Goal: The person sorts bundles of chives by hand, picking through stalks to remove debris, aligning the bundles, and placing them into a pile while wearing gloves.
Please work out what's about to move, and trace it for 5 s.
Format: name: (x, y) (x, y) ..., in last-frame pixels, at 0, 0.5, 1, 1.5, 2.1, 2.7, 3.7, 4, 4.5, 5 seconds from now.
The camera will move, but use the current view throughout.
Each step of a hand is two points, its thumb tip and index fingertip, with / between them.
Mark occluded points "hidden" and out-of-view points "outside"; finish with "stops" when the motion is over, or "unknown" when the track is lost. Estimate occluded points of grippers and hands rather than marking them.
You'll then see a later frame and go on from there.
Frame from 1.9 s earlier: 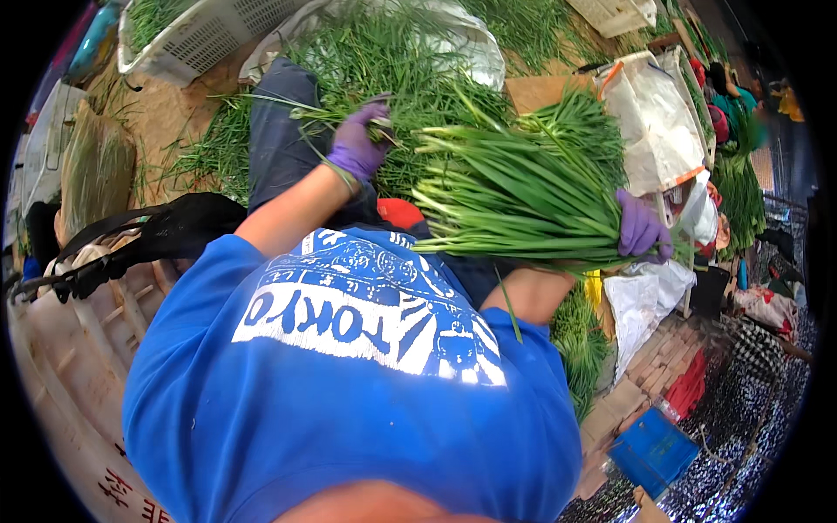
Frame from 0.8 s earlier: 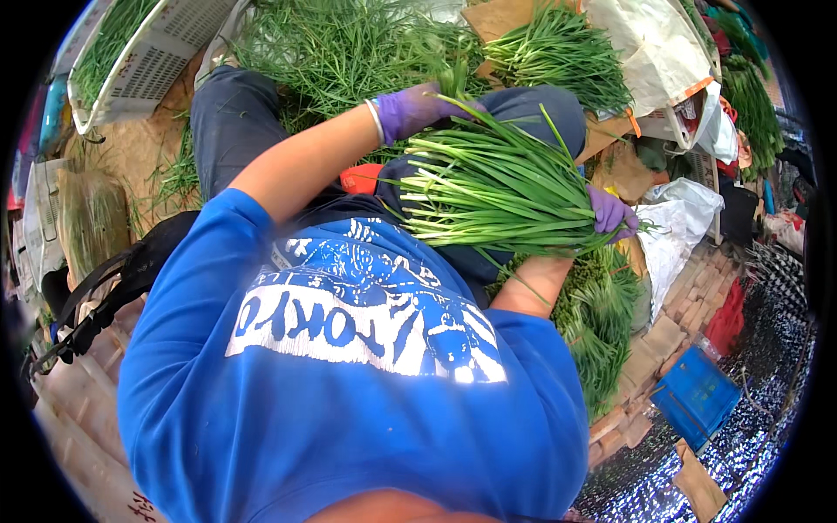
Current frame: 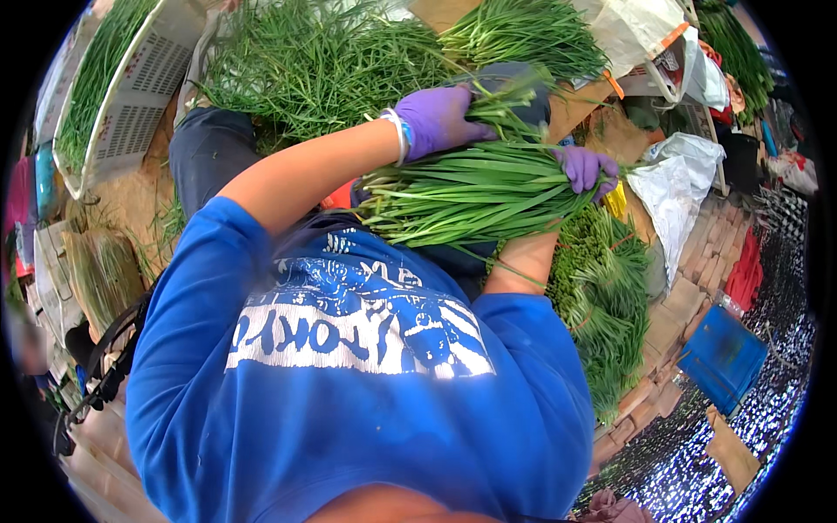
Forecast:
left hand: (492, 132)/(472, 101) (310, 125)/(309, 122) (407, 140)/(420, 129) (356, 147)/(357, 98) (297, 146)/(284, 139) (372, 152)/(364, 151) (294, 160)/(297, 141) (438, 150)/(441, 139) (444, 126)/(447, 128) (387, 117)/(387, 125)
right hand: (614, 189)/(616, 176) (610, 194)/(609, 195) (616, 185)/(611, 189) (615, 189)/(614, 190) (617, 189)/(618, 184) (615, 185)/(617, 181) (611, 183)/(614, 180) (610, 173)/(612, 169) stops

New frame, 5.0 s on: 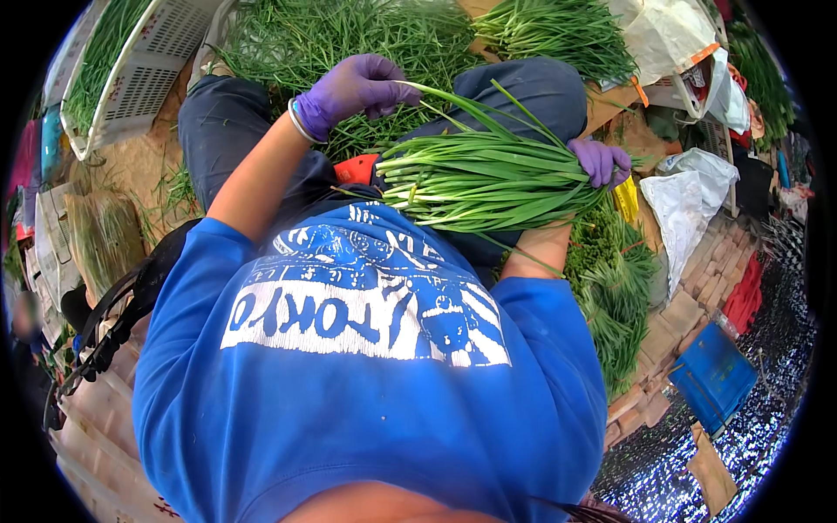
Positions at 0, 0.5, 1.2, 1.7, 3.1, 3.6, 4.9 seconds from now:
bundle of green chives: (487, 179) (489, 177) (495, 182) (496, 181) (510, 115) (513, 78) (480, 116)
left hand: (416, 96)/(415, 104) (338, 67)/(353, 77) (364, 96)/(371, 71) (337, 110)/(351, 83) (368, 97)/(388, 96) (433, 103)/(455, 122) (377, 169)/(407, 158)
right hand: (625, 176)/(629, 175) (627, 179)/(631, 177) (627, 183)/(632, 174) (628, 176)/(631, 169) (629, 153)/(616, 154) (621, 141)/(607, 117) (616, 145)/(605, 149)

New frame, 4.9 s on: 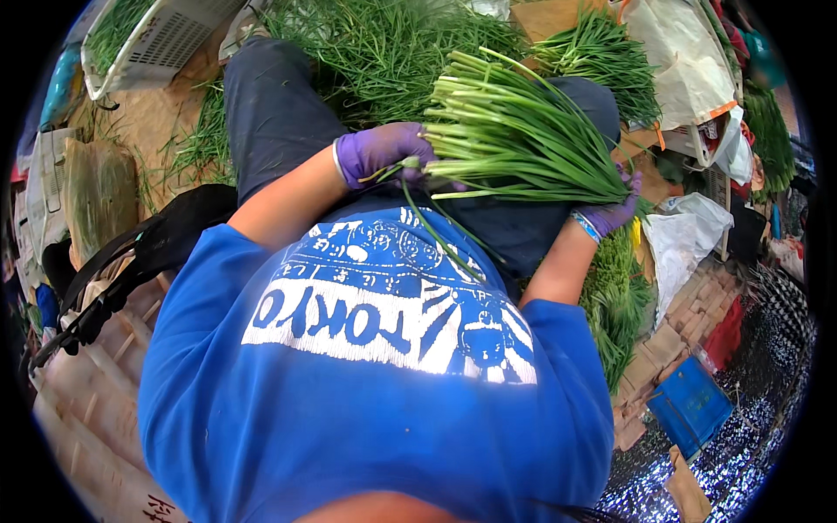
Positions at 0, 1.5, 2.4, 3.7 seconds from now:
left hand: (435, 166)/(462, 161) (362, 110)/(382, 107) (358, 95)/(369, 91) (441, 181)/(462, 153)

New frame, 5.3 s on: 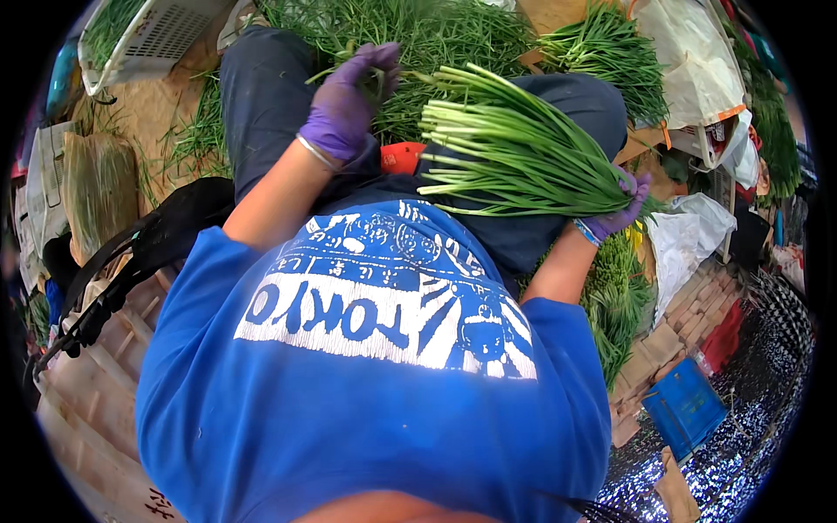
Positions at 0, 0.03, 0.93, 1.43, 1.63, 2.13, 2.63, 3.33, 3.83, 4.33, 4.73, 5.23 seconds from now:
left hand: (387, 64)/(407, 65) (373, 62)/(394, 63) (471, 117)/(485, 111) (428, 77)/(445, 80) (356, 49)/(373, 50) (475, 94)/(485, 97) (474, 106)/(483, 103) (474, 104)/(484, 110) (352, 58)/(373, 55) (442, 117)/(432, 124) (441, 127)/(437, 130) (394, 88)/(392, 98)
right hand: (645, 187)/(646, 185) (645, 188)/(646, 188) (642, 186)/(646, 172) (640, 181)/(645, 167) (643, 187)/(649, 175) (640, 180)/(646, 165) (640, 181)/(645, 164) (642, 182)/(648, 171) (641, 184)/(647, 174) (645, 186)/(652, 180) (647, 191)/(654, 186) (645, 188)/(649, 186)

